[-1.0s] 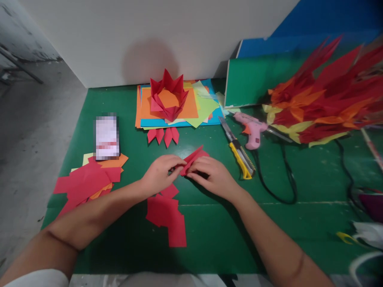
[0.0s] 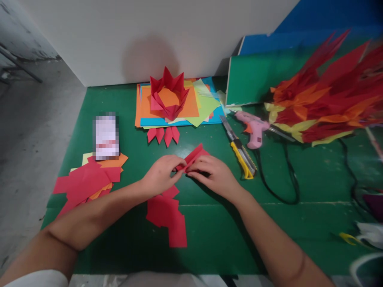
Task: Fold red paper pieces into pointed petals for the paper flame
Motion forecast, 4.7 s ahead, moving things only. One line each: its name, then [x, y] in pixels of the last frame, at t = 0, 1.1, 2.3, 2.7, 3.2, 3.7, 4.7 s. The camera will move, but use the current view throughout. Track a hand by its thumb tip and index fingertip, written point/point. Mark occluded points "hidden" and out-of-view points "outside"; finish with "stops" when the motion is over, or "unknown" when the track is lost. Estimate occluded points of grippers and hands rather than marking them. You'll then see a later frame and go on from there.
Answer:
folded red paper petal: [193, 159] [196, 162] [190, 166] [197, 174] [198, 173] [197, 173] [200, 175]
left hand: [183, 169]/[187, 168] [184, 188]/[183, 174] [181, 183]/[181, 174] [182, 170]/[181, 167] [183, 171]/[184, 166] [183, 174]/[185, 169] [182, 178]/[191, 169]
right hand: [189, 172]/[187, 172] [191, 172]/[188, 174] [196, 164]/[186, 155] [200, 168]/[188, 158] [197, 163]/[192, 158] [196, 160]/[189, 151] [197, 161]/[189, 159]

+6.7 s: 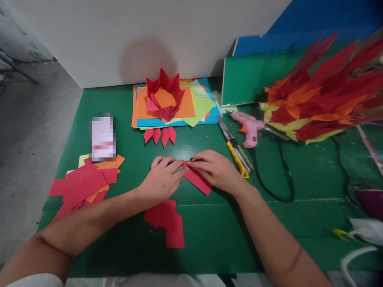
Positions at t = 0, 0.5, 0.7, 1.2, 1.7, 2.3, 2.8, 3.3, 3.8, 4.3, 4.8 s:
right hand: [195, 165]/[187, 167] [195, 167]/[186, 167] [195, 167]/[187, 168] [196, 165]/[187, 164] [201, 162]/[197, 163] [192, 163]/[192, 161] [191, 162]/[194, 161] [192, 164]/[190, 167] [193, 168]/[188, 169] stops

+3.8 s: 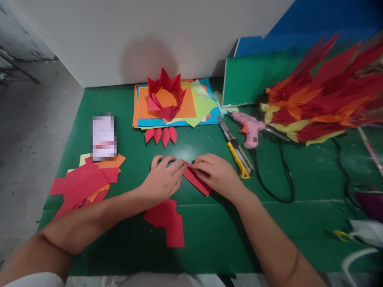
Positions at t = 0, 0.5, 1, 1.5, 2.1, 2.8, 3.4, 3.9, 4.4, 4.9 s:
folded red paper petal: [196, 179] [197, 179] [197, 178] [197, 179] [197, 179] [198, 178] [197, 178] [197, 178] [200, 171] [192, 161]
right hand: [193, 168]/[188, 169] [193, 168]/[188, 169] [193, 169]/[190, 170] [193, 168]/[189, 171] [193, 168]/[189, 171] [204, 170]/[202, 173] [196, 168]/[189, 165] [202, 166]/[188, 165] [215, 161]/[207, 167] [191, 174]/[186, 171]

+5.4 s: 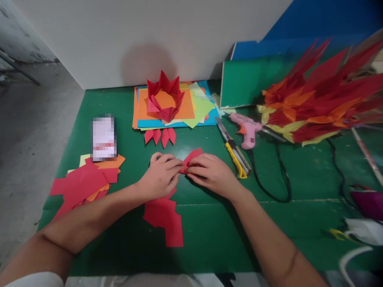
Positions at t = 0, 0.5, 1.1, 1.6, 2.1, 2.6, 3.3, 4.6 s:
left hand: [180, 172]/[185, 170] [183, 168]/[182, 170] [181, 167]/[182, 167] [181, 167]/[182, 167] [176, 167]/[182, 168] [182, 168]/[181, 168] [175, 172]/[185, 174] [187, 186]/[195, 178]
right hand: [188, 174]/[186, 173] [186, 167]/[187, 171] [187, 167]/[188, 169] [186, 166]/[188, 169] [186, 166]/[189, 170] [186, 166]/[187, 169] [196, 165]/[197, 168] [200, 157]/[197, 149]

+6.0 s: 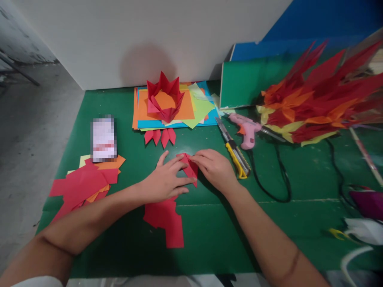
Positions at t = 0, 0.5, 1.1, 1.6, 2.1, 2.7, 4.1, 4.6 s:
left hand: [189, 189]/[194, 182] [188, 189]/[194, 182] [188, 190]/[195, 180] [189, 194]/[194, 176] [191, 189]/[190, 159] [192, 188]/[191, 159] [172, 167]/[186, 164] [172, 167]/[185, 167]
right hand: [194, 159]/[189, 160] [194, 160]/[188, 161] [194, 161]/[188, 161] [194, 162]/[188, 162] [194, 161]/[187, 160] [203, 161]/[192, 158] [195, 165]/[192, 165] [195, 168]/[190, 170]

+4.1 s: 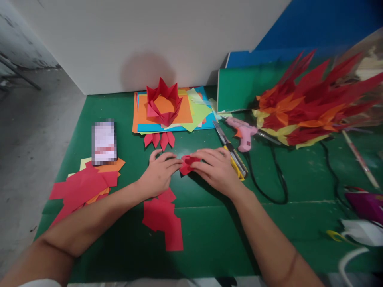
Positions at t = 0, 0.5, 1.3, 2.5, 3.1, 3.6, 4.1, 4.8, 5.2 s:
folded red paper petal: [189, 164] [189, 163] [189, 162] [190, 161] [192, 165] [193, 171] [194, 174] stops
left hand: [171, 170]/[184, 167] [171, 170]/[184, 169] [176, 170]/[181, 172] [175, 173]/[184, 173] [177, 172]/[183, 174] [179, 175]/[184, 171] [184, 181]/[186, 173] stops
right hand: [194, 168]/[191, 167] [194, 171]/[189, 172] [188, 166]/[190, 170] [189, 175]/[186, 173] [201, 159]/[192, 154] [195, 161]/[190, 155] [194, 165]/[192, 167] [191, 168]/[191, 170] [197, 167]/[190, 166]

